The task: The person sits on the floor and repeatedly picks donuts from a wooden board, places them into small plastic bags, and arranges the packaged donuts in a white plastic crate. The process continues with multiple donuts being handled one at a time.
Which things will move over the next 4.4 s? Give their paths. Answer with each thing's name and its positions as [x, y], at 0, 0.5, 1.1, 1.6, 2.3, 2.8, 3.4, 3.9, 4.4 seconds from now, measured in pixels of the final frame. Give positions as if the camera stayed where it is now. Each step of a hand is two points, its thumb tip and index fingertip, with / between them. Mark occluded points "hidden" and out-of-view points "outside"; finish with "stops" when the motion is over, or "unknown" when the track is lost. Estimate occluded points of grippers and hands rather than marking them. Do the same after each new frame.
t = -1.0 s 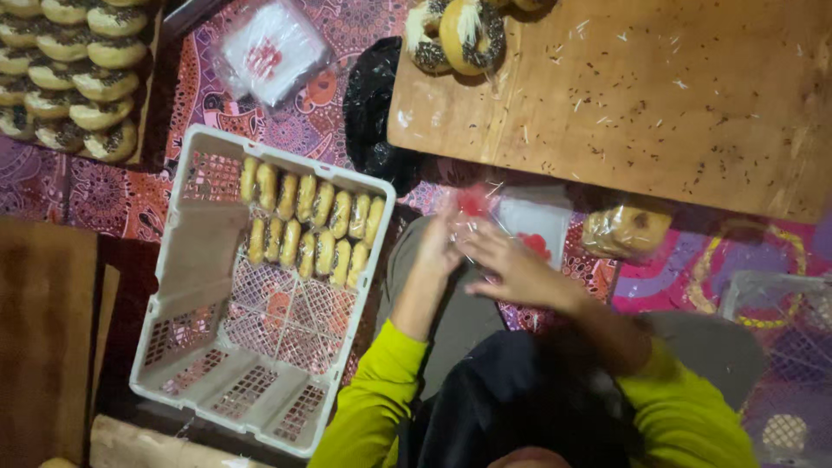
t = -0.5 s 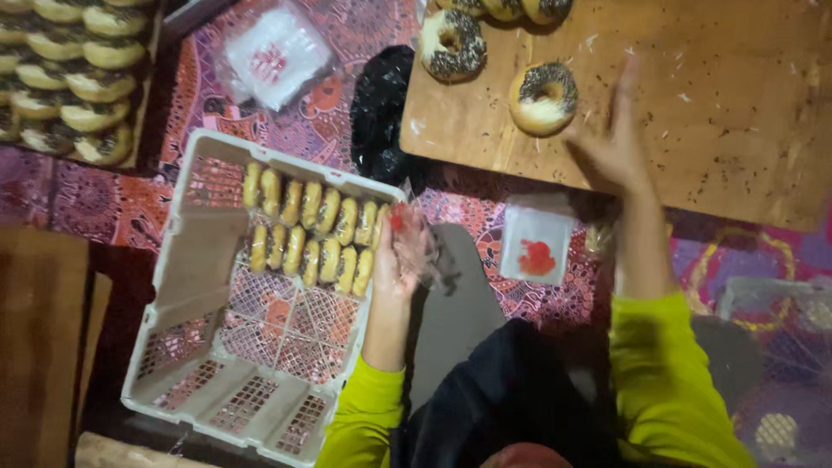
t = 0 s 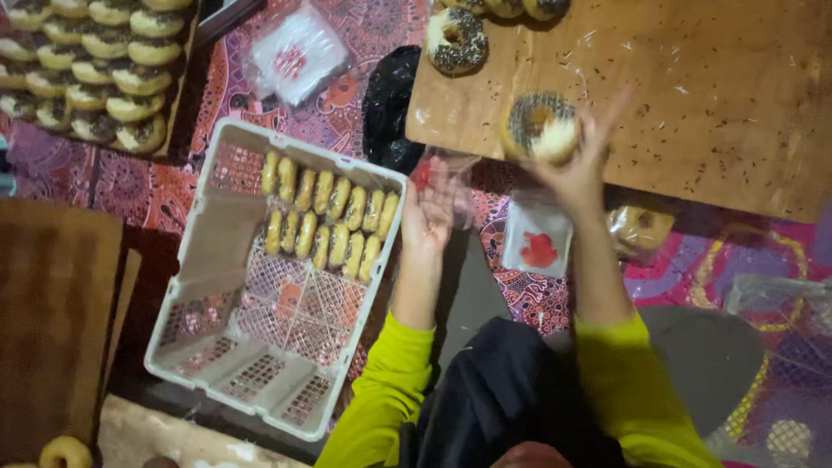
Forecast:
donut with chocolate and white topping: [542, 127] [563, 300] [562, 433] outside outside outside [493, 295] [504, 303] hidden
clear plastic bag with red logo: [442, 185] [523, 223] [548, 326] [540, 384] [579, 396] [601, 416] [487, 279] [499, 296] hidden
left hand: [404, 180]/[429, 165] [504, 208]/[503, 193] [530, 274]/[545, 274] [540, 336]/[546, 321] [558, 343]/[568, 329] [568, 389]/[578, 379] [462, 298]/[458, 293] [466, 308]/[463, 293] [516, 249]/[517, 195]
right hand: [518, 160]/[602, 96] [518, 261]/[627, 187] [575, 303]/[569, 280] [592, 327]/[593, 310] [583, 348]/[583, 326] [651, 331]/[652, 263] [514, 284]/[509, 284] [522, 289]/[521, 276] [523, 217]/[524, 208]

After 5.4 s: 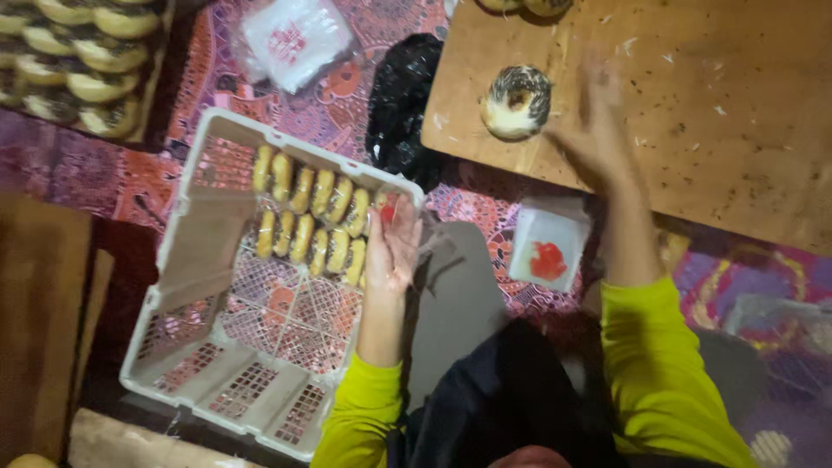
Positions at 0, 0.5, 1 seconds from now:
donut with chocolate and white topping: [516, 103] [561, 164] [598, 295]
clear plastic bag with red logo: [406, 227] [462, 206] [570, 258]
left hand: [372, 210]/[394, 197] [416, 191]/[443, 174] [552, 245]/[553, 234]
right hand: [532, 139]/[594, 50] [531, 182]/[594, 121] [554, 296]/[683, 248]

